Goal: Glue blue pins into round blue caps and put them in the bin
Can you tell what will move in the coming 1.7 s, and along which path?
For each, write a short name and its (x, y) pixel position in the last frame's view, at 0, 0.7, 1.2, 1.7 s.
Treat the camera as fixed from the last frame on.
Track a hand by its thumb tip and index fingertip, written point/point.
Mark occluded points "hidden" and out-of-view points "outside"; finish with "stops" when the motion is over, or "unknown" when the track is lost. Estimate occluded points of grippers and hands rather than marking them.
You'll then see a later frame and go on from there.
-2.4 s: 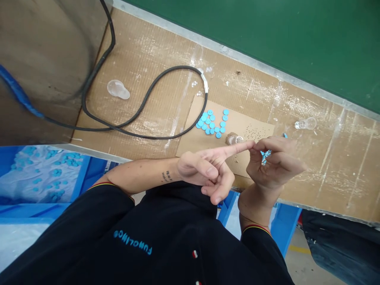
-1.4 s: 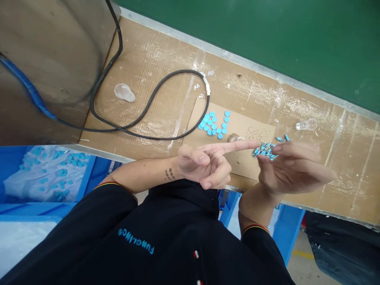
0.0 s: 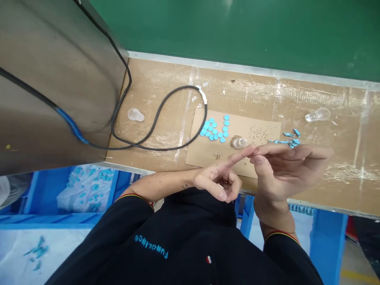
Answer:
left hand: (227, 202)/(254, 146) (241, 203)/(256, 153) (198, 177)/(240, 147) (189, 171)/(254, 161)
right hand: (249, 154)/(282, 162) (250, 154)/(287, 161) (248, 150)/(274, 167) (254, 161)/(258, 176)

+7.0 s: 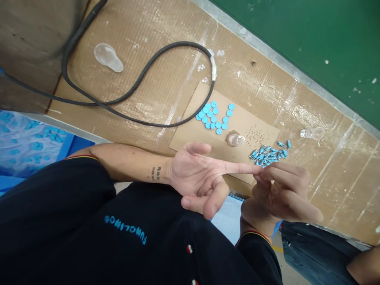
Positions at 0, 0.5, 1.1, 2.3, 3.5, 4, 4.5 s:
blue pin with metal tip: (281, 144) (281, 144) (281, 144) (280, 143) (280, 143) (265, 143) (249, 143)
left hand: (214, 143)/(268, 180) (209, 143)/(268, 176) (244, 137)/(223, 131) (211, 105)/(214, 103) (205, 133)/(212, 139) (216, 144)/(215, 144) (215, 144)/(218, 145)
right hand: (260, 173)/(276, 205) (264, 174)/(275, 199) (292, 135)/(311, 134) (273, 144)/(280, 141) (275, 142)/(288, 137) (260, 144)/(267, 138) (245, 144)/(248, 141)

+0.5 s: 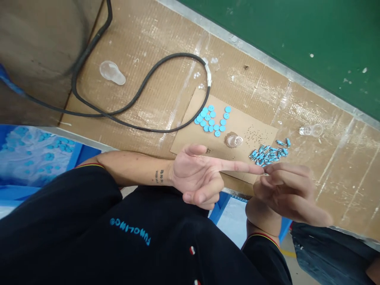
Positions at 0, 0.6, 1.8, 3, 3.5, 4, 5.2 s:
blue pin with metal tip: (280, 142) (280, 142) (280, 141) (275, 141) (262, 142) (246, 143) (239, 142)
left hand: (205, 145)/(265, 173) (237, 138)/(219, 133) (208, 108)/(212, 107) (204, 136)/(211, 141) (216, 145)/(215, 146) (215, 146)/(218, 147) (218, 148)/(221, 147)
right hand: (262, 173)/(274, 197) (290, 132)/(310, 131) (273, 143)/(280, 140) (272, 141)/(284, 136) (258, 143)/(264, 138) (243, 144)/(246, 141) (240, 144)/(242, 141)

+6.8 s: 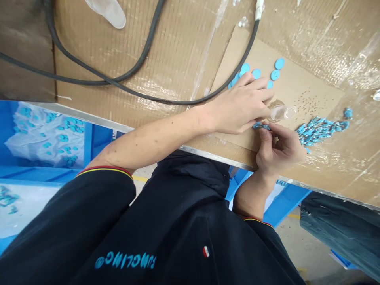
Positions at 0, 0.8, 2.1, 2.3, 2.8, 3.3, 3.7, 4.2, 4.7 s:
blue pin with metal tip: (264, 127) (260, 125) (276, 157) (280, 161) (280, 163) (279, 162) (269, 198) hidden hidden
round blue cap: (256, 125) (257, 125) (310, 157) (319, 162) (316, 160) (323, 167) (272, 200) hidden hidden
left hand: (257, 119)/(254, 120) (252, 114)/(255, 122) (280, 152)/(273, 147) (286, 156)/(281, 152) (280, 156)/(271, 151) (279, 155)/(273, 151) (271, 142)/(265, 139) (262, 180)/(256, 174) (281, 182)/(266, 170)
right hand: (259, 130)/(264, 125) (260, 132)/(259, 131) (281, 155)/(329, 163) (282, 157)/(328, 167) (283, 156)/(322, 162) (304, 162)/(286, 146) (270, 196)/(267, 197) (236, 174)/(235, 174) (238, 169)/(234, 171)

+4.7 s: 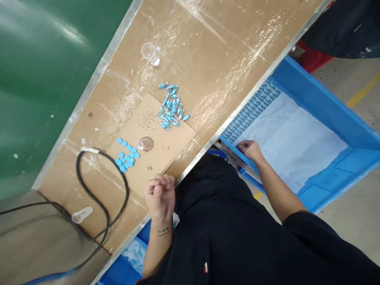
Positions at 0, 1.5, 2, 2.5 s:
left hand: (160, 186)/(160, 184) (166, 265)/(189, 216) (176, 253)/(192, 219) (158, 228)/(193, 185)
right hand: (235, 143)/(237, 146) (142, 225)/(138, 225) (148, 217)/(141, 234) (147, 218)/(151, 226)

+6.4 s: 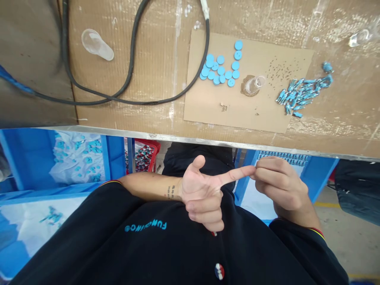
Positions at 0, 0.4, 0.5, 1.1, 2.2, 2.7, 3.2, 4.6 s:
left hand: (202, 152)/(255, 170) (177, 166)/(239, 150) (176, 170)/(238, 150) (200, 195)/(229, 151) (192, 192)/(229, 157) (181, 168)/(240, 158) (182, 163)/(243, 160) (199, 172)/(240, 162)
right hand: (252, 171)/(263, 187) (234, 161)/(264, 175) (230, 163)/(259, 175) (231, 157)/(267, 185) unknown

